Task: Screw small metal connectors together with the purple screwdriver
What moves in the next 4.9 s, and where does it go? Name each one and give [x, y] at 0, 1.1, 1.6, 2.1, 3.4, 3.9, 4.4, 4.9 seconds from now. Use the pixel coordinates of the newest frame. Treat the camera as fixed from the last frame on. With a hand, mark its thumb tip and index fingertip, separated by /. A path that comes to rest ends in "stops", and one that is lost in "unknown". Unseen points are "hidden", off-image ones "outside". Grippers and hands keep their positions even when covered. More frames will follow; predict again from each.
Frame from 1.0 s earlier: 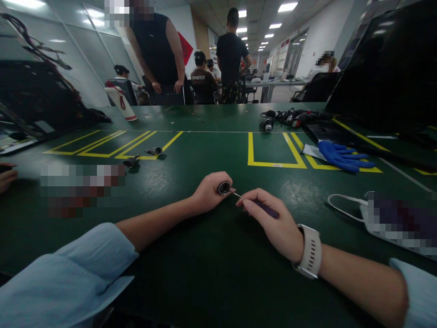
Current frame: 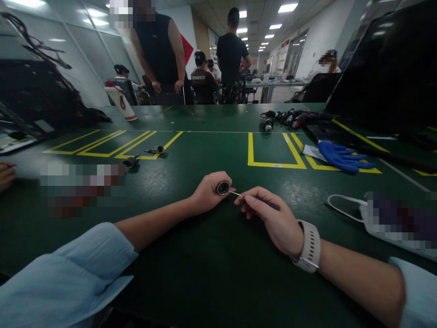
purple screwdriver: [258, 200] [254, 200] [256, 201] [254, 205] [250, 211] [255, 207] [253, 208] [259, 207]
right hand: [245, 197]/[240, 202] [243, 200]/[236, 201] [242, 200]/[236, 201] [241, 202]/[235, 203] [238, 211]/[231, 210] [243, 204]/[235, 205] [241, 206]/[234, 206] [246, 201]/[241, 211]

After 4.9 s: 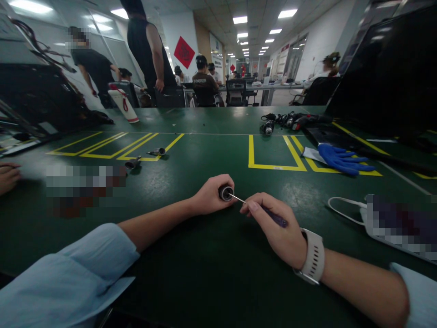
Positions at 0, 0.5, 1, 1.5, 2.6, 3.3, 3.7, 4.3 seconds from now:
purple screwdriver: [261, 210] [262, 209] [263, 204] [259, 203] [258, 202] [254, 207] [255, 206] [260, 221]
small metal connector: [227, 193] [229, 203] [227, 200] [225, 200] [222, 194] [215, 181] [213, 174] [248, 144]
left hand: [237, 200]/[232, 195] [239, 213]/[235, 209] [236, 208]/[233, 207] [234, 209]/[231, 209] [236, 204]/[229, 201] [233, 185]/[228, 185] [228, 174]/[220, 177] [252, 147]/[252, 141]
right hand: [248, 203]/[242, 213] [246, 198]/[245, 218] [251, 192]/[245, 209] [252, 189]/[248, 204] [249, 191]/[244, 203] [246, 208]/[238, 209] [246, 206]/[240, 207] [247, 224]/[240, 219]

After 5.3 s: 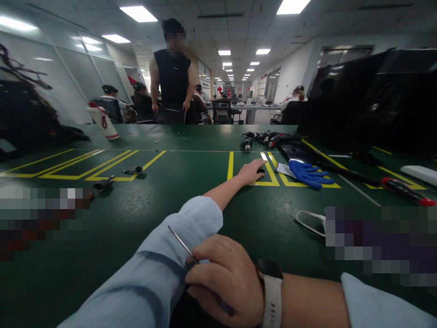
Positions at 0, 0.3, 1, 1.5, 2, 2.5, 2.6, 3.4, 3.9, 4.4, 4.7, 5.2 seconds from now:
purple screwdriver: [201, 270] [205, 267] [206, 272] [202, 271] [202, 270] [223, 229] [225, 223] [221, 241] [221, 234] [221, 232] [222, 237] [223, 232]
small metal connector: [261, 170] [257, 168] [244, 172] stops
small metal connector: [135, 170] [135, 170] [135, 170] [146, 176] [157, 181] [184, 220] [187, 218] [190, 231] [188, 230] stops
left hand: [264, 175]/[267, 162] [262, 169]/[261, 157] [216, 223]/[202, 229] [146, 167]/[138, 161] [161, 179]/[162, 178] [181, 225]/[202, 211] [183, 221]/[199, 211] [200, 235]/[196, 232] [200, 231]/[194, 232] [200, 233]/[194, 234] stops
right hand: [193, 289]/[184, 289] [198, 286]/[189, 285] [198, 288]/[186, 288] [195, 285]/[185, 285] [194, 285]/[185, 285] [213, 229]/[208, 235] [216, 222]/[211, 229] [207, 238]/[204, 249] [209, 230]/[206, 240] [211, 228]/[207, 238] [209, 234]/[206, 247] [212, 228]/[209, 240]

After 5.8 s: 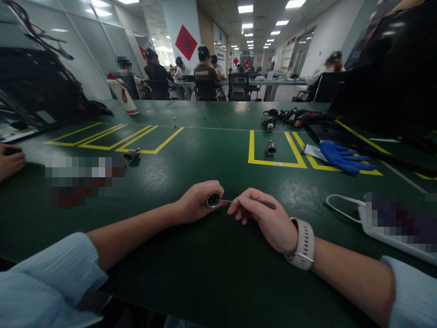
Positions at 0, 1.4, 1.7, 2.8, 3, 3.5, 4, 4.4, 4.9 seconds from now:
purple screwdriver: [249, 203] [249, 202] [249, 204] [250, 203] [250, 202] [251, 209] [247, 212] [249, 216] [252, 207]
right hand: [240, 198]/[236, 208] [241, 200]/[234, 205] [238, 202]/[232, 209] [241, 197]/[238, 208] [241, 197]/[237, 207] [238, 207]/[232, 214] [235, 212]/[229, 218] [236, 213]/[231, 221] [239, 203]/[235, 214]

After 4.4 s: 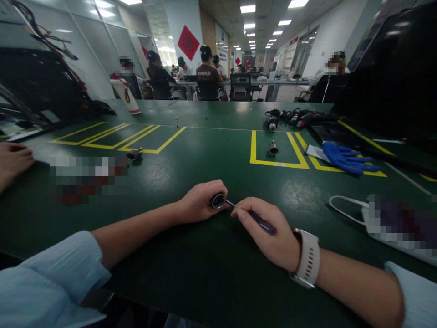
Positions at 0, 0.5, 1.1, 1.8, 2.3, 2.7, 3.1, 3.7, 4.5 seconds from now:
purple screwdriver: [251, 216] [255, 207] [255, 210] [253, 216] [252, 207] [252, 208] [252, 207] [254, 205] [249, 205]
small metal connector: [218, 200] [217, 197] [219, 200] [218, 209] [215, 207] [216, 206] [216, 210] [211, 197] [224, 204]
left hand: [228, 205]/[222, 202] [227, 205]/[223, 201] [227, 207]/[224, 204] [228, 217]/[222, 213] [228, 215]/[221, 210] [227, 214]/[221, 210] [228, 218]/[221, 215] [228, 206]/[218, 203] [224, 212]/[234, 195]
right hand: [238, 213]/[234, 221] [242, 203]/[238, 214] [242, 207]/[236, 216] [239, 211]/[236, 224] [243, 200]/[240, 212] [241, 203]/[236, 214] [243, 200]/[242, 212] [247, 201]/[239, 210] [234, 216]/[237, 212]

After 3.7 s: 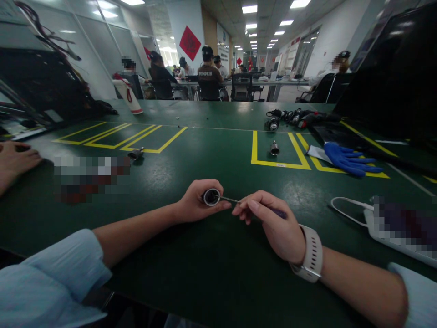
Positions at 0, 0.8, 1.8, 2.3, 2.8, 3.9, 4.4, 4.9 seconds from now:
purple screwdriver: [255, 206] [250, 206] [297, 145] [282, 158] [264, 173] [247, 204] [263, 198] [257, 210]
small metal connector: [212, 197] [225, 204] [296, 147] [286, 152] [279, 153] stops
small metal connector: [136, 155] [136, 155] [136, 155] [136, 155] [136, 155] [202, 169] [216, 183] [222, 193]
left hand: [229, 206]/[219, 203] [225, 212]/[235, 196] [225, 187]/[212, 204] [226, 192]/[211, 208] [193, 158]/[193, 158] [214, 171]/[214, 166] [226, 193]/[228, 175] [231, 203]/[230, 194]
right hand: [248, 201]/[240, 210] [234, 216]/[237, 212] [286, 146]/[300, 144] [291, 146]/[296, 144] [251, 174]/[255, 172] [238, 211]/[239, 211] [251, 196]/[252, 204] [243, 201]/[244, 220]

